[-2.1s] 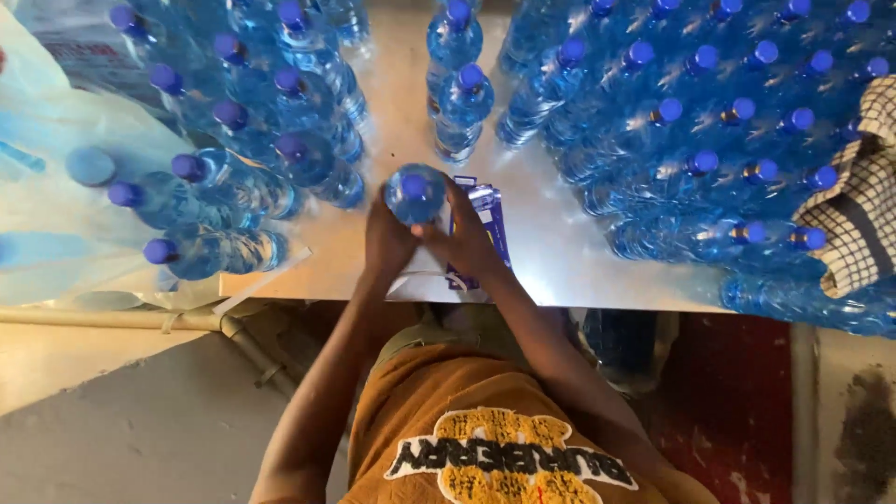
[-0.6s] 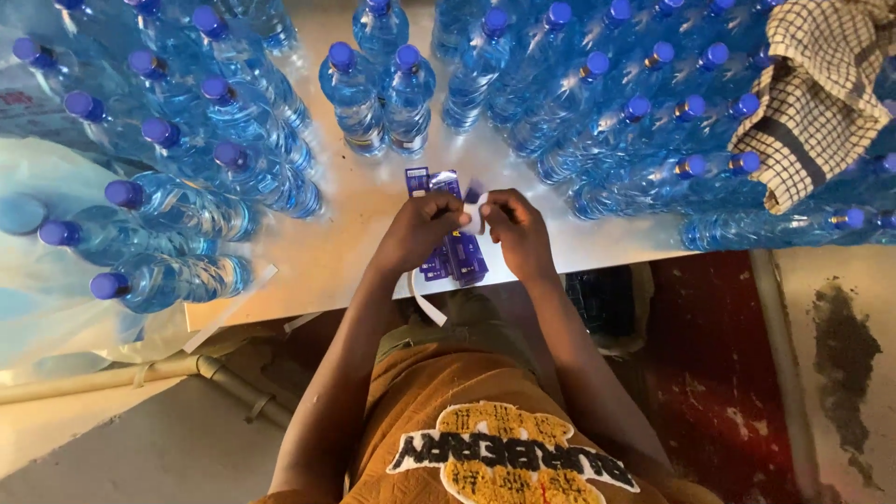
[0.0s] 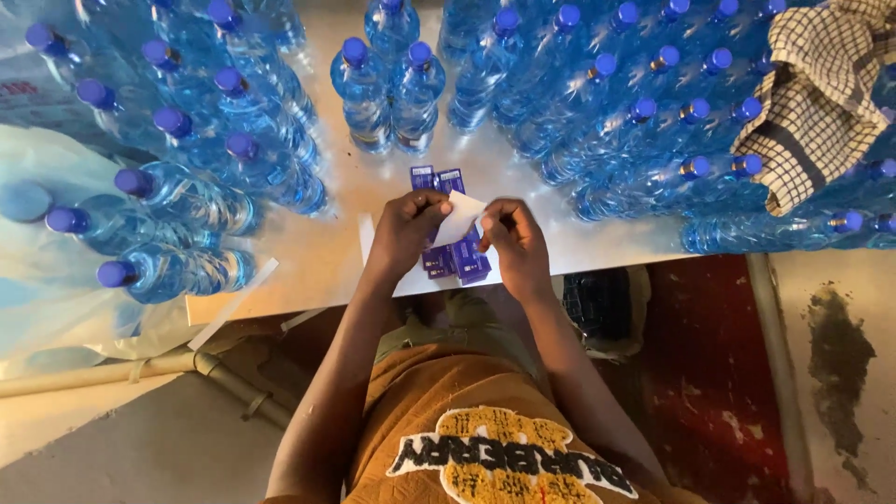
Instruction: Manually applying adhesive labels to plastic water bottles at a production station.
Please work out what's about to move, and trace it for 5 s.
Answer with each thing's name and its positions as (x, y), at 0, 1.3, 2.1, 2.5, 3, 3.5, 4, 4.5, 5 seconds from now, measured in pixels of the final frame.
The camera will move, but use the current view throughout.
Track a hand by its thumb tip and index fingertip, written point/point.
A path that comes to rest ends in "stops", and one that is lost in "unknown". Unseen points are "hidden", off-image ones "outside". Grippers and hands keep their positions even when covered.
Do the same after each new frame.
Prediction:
blue-capped water bottle: (588, 151) (588, 151) (588, 151) (588, 151) (588, 151) (588, 151) (588, 151) (579, 161) (537, 219)
purple adhesive label: (458, 218) (473, 229) (679, 249) (666, 277) (577, 270) (500, 154) (583, 227) (565, 299) (525, 249)
left hand: (450, 205)/(456, 208) (470, 208)/(474, 210) (492, 289)/(487, 287) (580, 300)/(572, 272) (570, 257)/(574, 259) (492, 171)/(494, 175) (582, 280)/(573, 261) (588, 191)/(558, 147) (543, 243)/(522, 232)
right hand: (484, 219)/(485, 220) (491, 229)/(485, 233) (743, 263)/(745, 275) (649, 303)/(646, 297) (590, 275)/(597, 270) (530, 351)/(539, 355) (598, 294)/(605, 295) (627, 321)/(623, 315) (571, 249)/(575, 254)

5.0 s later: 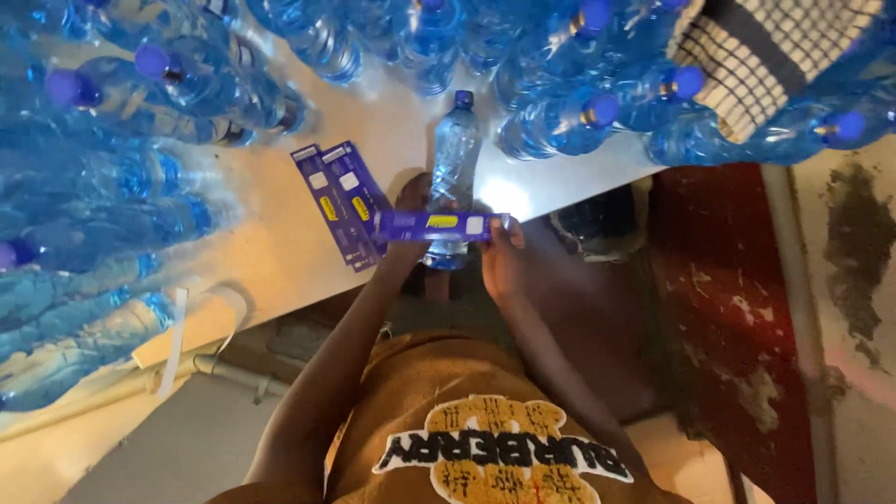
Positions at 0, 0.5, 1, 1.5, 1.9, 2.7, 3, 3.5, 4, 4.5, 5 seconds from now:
blue-capped water bottle: (452, 179) (460, 171) (462, 174) (442, 177) (427, 183) (417, 218) (338, 240) (190, 204) (163, 180) (173, 181) (173, 181)
purple adhesive label: (440, 225) (447, 243) (450, 238) (431, 234) (416, 232) (411, 273) (362, 286) hidden hidden hidden hidden
purple adhesive label: hidden hidden hidden hidden hidden hidden hidden hidden (371, 199) (389, 198) (323, 244)
left hand: (464, 209)/(443, 194) (437, 229)/(434, 235) (438, 227)/(436, 223) (417, 212)/(407, 214) (395, 212)/(404, 213) (402, 290)/(362, 253) (375, 312)/(341, 263) (244, 204)/(183, 174) (233, 179)/(167, 162) (288, 213)/(269, 192) (294, 218)/(300, 218)
right hand: (492, 214)/(501, 215) (496, 236)/(497, 241) (499, 228)/(499, 233) (468, 218)/(463, 220) (437, 244)/(438, 212) (465, 186)/(395, 170) (375, 214)/(338, 188) (248, 221)/(243, 157) (348, 180)/(370, 162) (375, 176)/(372, 173) (346, 214)/(347, 203)

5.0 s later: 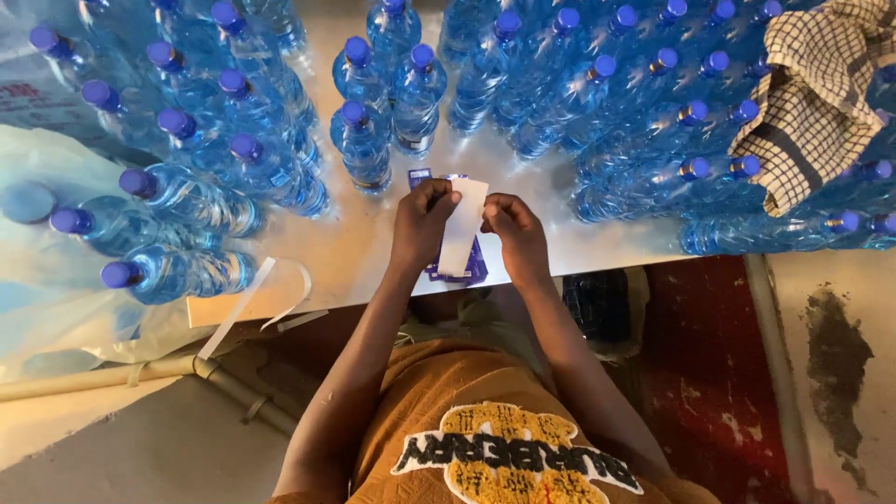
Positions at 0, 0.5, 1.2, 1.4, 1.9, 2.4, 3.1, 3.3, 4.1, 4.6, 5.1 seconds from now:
purple adhesive label: (462, 227) (440, 213) (448, 209) (485, 199) (449, 238) (509, 205) (374, 270) (361, 266) (290, 277) (397, 206) (401, 259)
white backing paper: hidden hidden (400, 234) (429, 306) (397, 354) hidden hidden hidden hidden hidden hidden
left hand: (458, 195)/(460, 198) (436, 203)/(440, 203) (379, 238)/(372, 245) (390, 302)/(381, 300) (432, 238)/(422, 222) (343, 270)/(345, 269) (413, 264)/(412, 254) (378, 263)/(381, 256) (347, 298)/(319, 288) (358, 279)/(309, 246) (343, 268)/(295, 252)
right hand: (489, 208)/(483, 204) (454, 216)/(452, 221) (485, 206)/(488, 209) (518, 194)/(521, 207) (471, 232)/(469, 238) (536, 198)/(540, 205) (426, 259)/(417, 246) (412, 260)/(410, 250) (421, 330)/(403, 297) (434, 253)/(437, 235) (449, 248)/(447, 240)

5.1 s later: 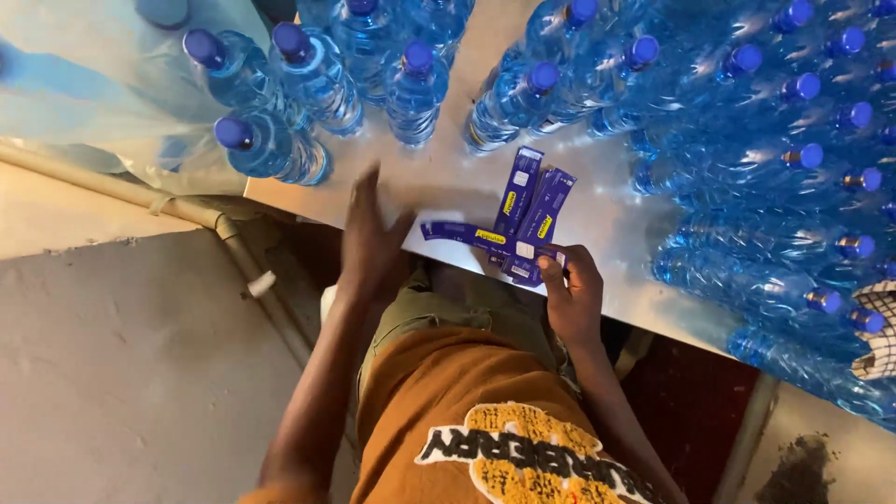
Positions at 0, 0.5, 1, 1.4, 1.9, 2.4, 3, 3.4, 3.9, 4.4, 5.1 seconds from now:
blue-capped water bottle: (416, 98) (424, 178) (442, 209) (452, 208) (451, 207) (423, 205) (422, 216) (426, 223) (475, 218) (498, 176) (549, 158)
purple adhesive label: (490, 239) (473, 280) (434, 249) (444, 265) (441, 261) (411, 256) (408, 260) (411, 273) (442, 273) hidden hidden
left hand: (419, 214)/(381, 175) (451, 200)/(404, 173) (451, 260)/(426, 234) (433, 256)/(423, 267) (433, 249)/(426, 259) (399, 244)/(402, 247) (393, 250)/(398, 254) (381, 247)/(372, 250) (470, 293)/(428, 246) (501, 208)/(472, 157) (545, 183)/(517, 136)
right hand: (545, 254)/(543, 243) (523, 263)/(521, 261) (480, 233)/(483, 227) (484, 257)/(484, 269) (484, 248)/(481, 259) (440, 240)/(436, 244) (431, 260)/(422, 239) (460, 186)/(418, 188) (503, 202)/(462, 187) (510, 196)/(535, 158) (517, 228)/(532, 185)

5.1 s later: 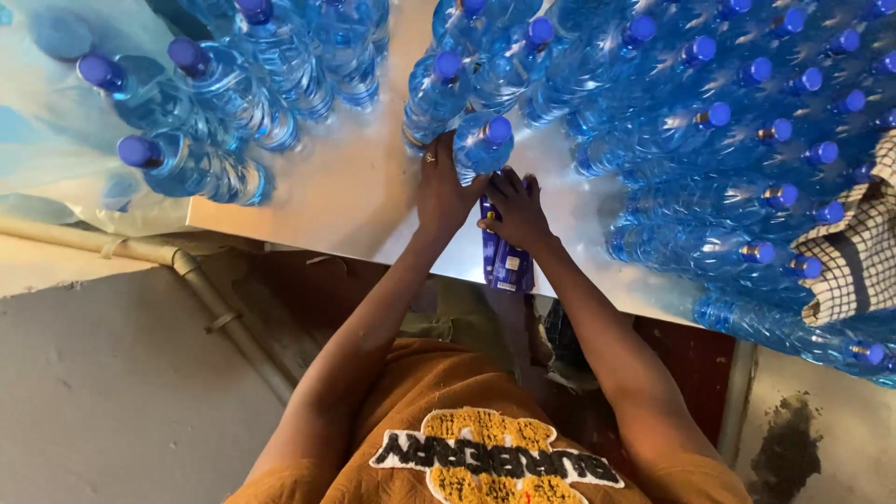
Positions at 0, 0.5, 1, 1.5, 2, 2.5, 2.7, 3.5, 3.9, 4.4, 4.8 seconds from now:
blue-capped water bottle: (482, 147) (498, 130) stops
blue-capped water bottle: (196, 169) (196, 169) (196, 169) (196, 169) (196, 169) (196, 169) (196, 169) (196, 169) (196, 169) (217, 185) (364, 200)
purple adhesive label: hidden (520, 248) (518, 242) (487, 217) (478, 270) (462, 291) (424, 274) (282, 311) (456, 216) (429, 173) (354, 225)
white backing paper: hidden hidden hidden hidden hidden hidden (393, 266) (324, 294) (301, 304) hidden hidden
left hand: (486, 173)/(452, 131) (489, 176)/(458, 131) (480, 221)/(477, 204) (486, 202)/(486, 204) (484, 251)/(478, 240) (449, 275)/(453, 273) (368, 271)/(372, 267) (278, 279)/(279, 267) (278, 304)/(277, 298) (274, 200)/(222, 174) (378, 238)/(361, 213)
right hand: (471, 223)/(481, 180) (518, 179)/(529, 162) (504, 204)/(516, 198) (518, 217)/(514, 210) (498, 249)/(498, 255) (468, 296)/(467, 281) (419, 280)/(427, 247) (277, 289)/(274, 284) (515, 212)/(513, 230) (501, 264)/(496, 240) (411, 233)/(427, 216)

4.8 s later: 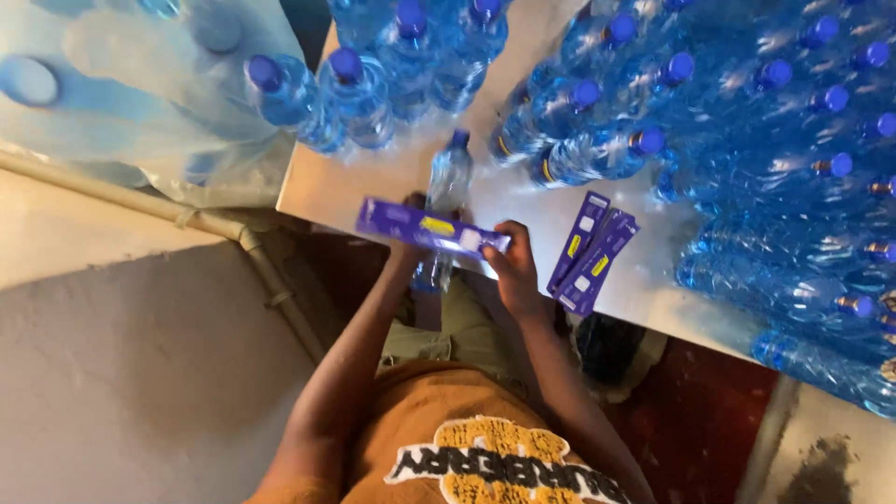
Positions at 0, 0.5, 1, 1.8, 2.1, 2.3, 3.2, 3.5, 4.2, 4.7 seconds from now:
blue-capped water bottle: (444, 207) (452, 193) (457, 191) (428, 195) (430, 219) (436, 223) (534, 223) (559, 176) stops
purple adhesive label: (434, 231) (432, 251) (439, 248) (412, 242) (406, 258) (417, 264) hidden hidden hidden hidden
purple adhesive label: (599, 263) (599, 263) (599, 263) (599, 263) (599, 263) (599, 263) (599, 263) (595, 257) (626, 273) (556, 278)
left hand: (449, 244)/(435, 218) (414, 240)/(413, 246) (432, 231)/(430, 237) (414, 246)/(418, 251) (396, 242)/(390, 247) (394, 241)/(383, 243) (511, 246)/(506, 190) (540, 206)/(521, 155) (546, 251)/(540, 223) (581, 244)/(582, 234)
right hand: (491, 246)/(506, 230) (468, 252)/(473, 244) (476, 250)/(485, 244) (439, 236)/(438, 217) (435, 209)/(428, 203) (453, 192)/(426, 196) (500, 242)/(552, 203) (588, 246)/(611, 243) (629, 273)/(637, 263) (597, 273)/(591, 258)

